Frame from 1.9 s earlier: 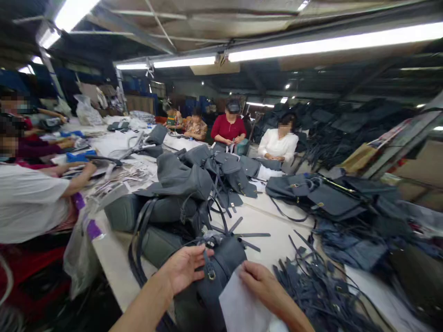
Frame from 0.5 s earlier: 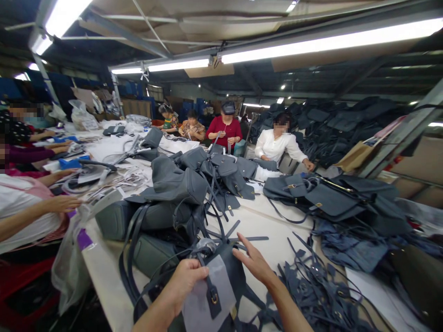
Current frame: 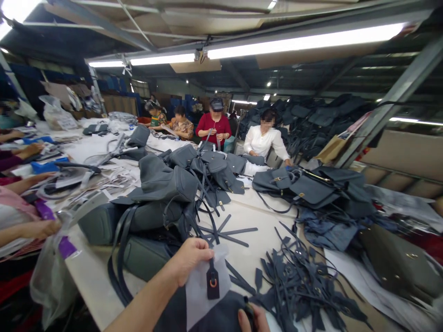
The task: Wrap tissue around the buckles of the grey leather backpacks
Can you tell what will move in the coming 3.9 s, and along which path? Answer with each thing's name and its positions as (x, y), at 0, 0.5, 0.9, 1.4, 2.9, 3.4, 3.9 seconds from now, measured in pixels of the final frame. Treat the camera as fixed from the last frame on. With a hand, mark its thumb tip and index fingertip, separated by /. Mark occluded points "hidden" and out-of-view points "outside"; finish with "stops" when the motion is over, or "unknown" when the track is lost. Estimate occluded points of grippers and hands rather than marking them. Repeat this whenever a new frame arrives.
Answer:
grey leather backpack: (204, 312) (199, 319) stops
grey leather tag with gold buckle: (213, 281) outside outside outside outside hidden hidden
white tissue sheet: (206, 288) outside outside outside outside outside outside
left hand: (217, 255)/(205, 258) (216, 319)/(203, 322) (201, 321)/(201, 314) outside (210, 321)/(210, 316) (211, 317)/(209, 319) (206, 307)/(204, 312)
right hand: (241, 306)/(243, 305) (230, 317)/(221, 314) (215, 317)/(209, 308) (211, 326)/(215, 304) unknown

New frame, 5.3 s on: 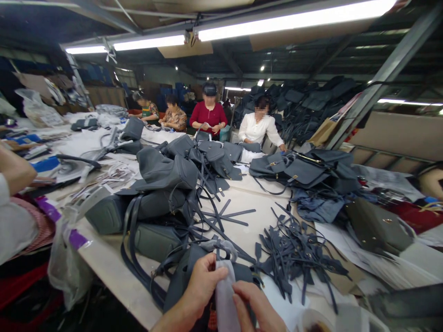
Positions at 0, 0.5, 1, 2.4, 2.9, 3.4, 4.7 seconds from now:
white tissue sheet: (226, 297) (224, 299) (220, 301) (209, 272) (215, 282) (218, 283) (206, 294)
left hand: (229, 273)/(225, 271) (223, 274)/(217, 269) (223, 270)/(218, 282) (213, 264)/(211, 257) (223, 265)/(221, 276) (213, 276)/(220, 286) (211, 273)/(204, 273)

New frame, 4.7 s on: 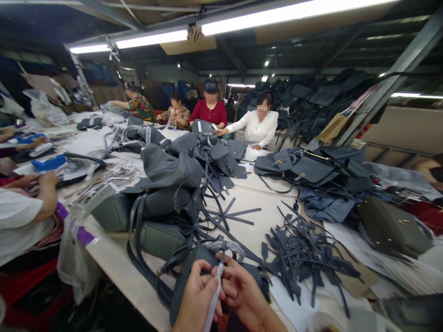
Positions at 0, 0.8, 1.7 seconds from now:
grey leather backpack: (216, 288) (216, 288) (227, 293)
white tissue sheet: (215, 295) (220, 310) (210, 278)
left hand: (219, 273)/(211, 273) (229, 295)/(223, 293) (215, 276)/(211, 281)
right hand: (225, 266)/(217, 259) (238, 286)/(236, 295) (239, 233)/(243, 242)

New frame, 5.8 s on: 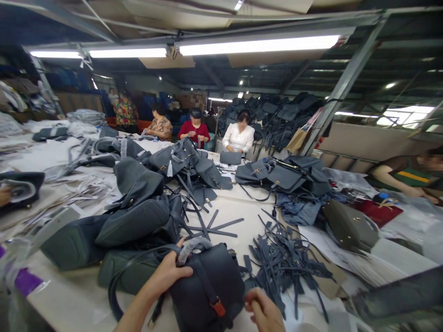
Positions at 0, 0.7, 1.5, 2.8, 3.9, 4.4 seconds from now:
grey leather tag with gold buckle: hidden (252, 260) (204, 287) (191, 260) (194, 260) (198, 266)
left hand: (191, 270)/(192, 245) (200, 260)/(192, 267) (204, 256)/(203, 268) (189, 269)/(188, 269) (199, 269)/(190, 273) (192, 268)/(192, 267)

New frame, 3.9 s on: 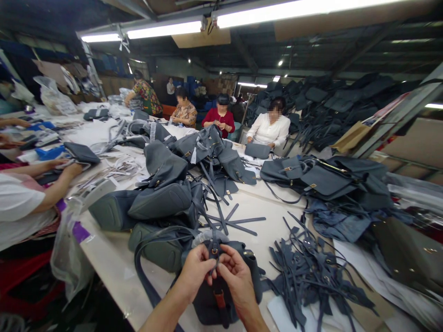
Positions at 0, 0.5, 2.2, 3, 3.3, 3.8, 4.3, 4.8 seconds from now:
grey leather tag with gold buckle: (215, 251) (218, 258) (228, 309) (218, 267) (216, 265) (214, 263) (216, 280) (211, 280)
white tissue sheet: hidden hidden (309, 323) (293, 312) (290, 309) (290, 312) (289, 295) (229, 260)
left hand: (219, 261)/(210, 262) (213, 259)/(213, 257) (232, 277)/(222, 281) (220, 247)/(222, 245) (220, 242)/(220, 243) (220, 245)/(220, 242) (223, 252)/(218, 255) (218, 251)/(214, 257)
right hand: (217, 262)/(221, 249) (216, 264)/(223, 249) (232, 327)/(229, 321) outside/(294, 319) (287, 327)/(279, 322) (290, 321)/(287, 327) (276, 320)/(273, 322) (224, 301)/(219, 293)

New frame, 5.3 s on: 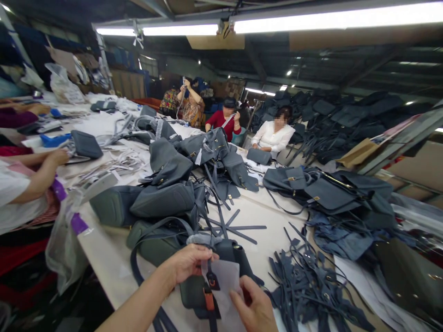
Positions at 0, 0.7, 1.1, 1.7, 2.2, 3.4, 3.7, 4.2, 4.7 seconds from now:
grey leather tag with gold buckle: (213, 280) (210, 282) (205, 288) (206, 289) (203, 289) hidden hidden hidden hidden
white tissue sheet: (225, 288) (210, 286) (208, 286) (211, 288) (211, 290) (217, 298) (217, 302) (225, 286) (229, 296)
left hand: (215, 256)/(214, 259) (215, 256)/(211, 261) (211, 262)/(211, 248) (212, 276)/(211, 271) (209, 273)/(209, 270) (213, 284)/(216, 274) (221, 273)/(220, 276) (229, 265)/(221, 270) (233, 267)/(226, 271)
right hand: (231, 289)/(237, 297) (222, 274)/(215, 268) (211, 277)/(212, 261) (221, 275)/(212, 269) (227, 291)/(210, 282) (213, 277)/(216, 274) (214, 280)/(220, 277) (217, 296)/(219, 292) (217, 308)/(212, 310)

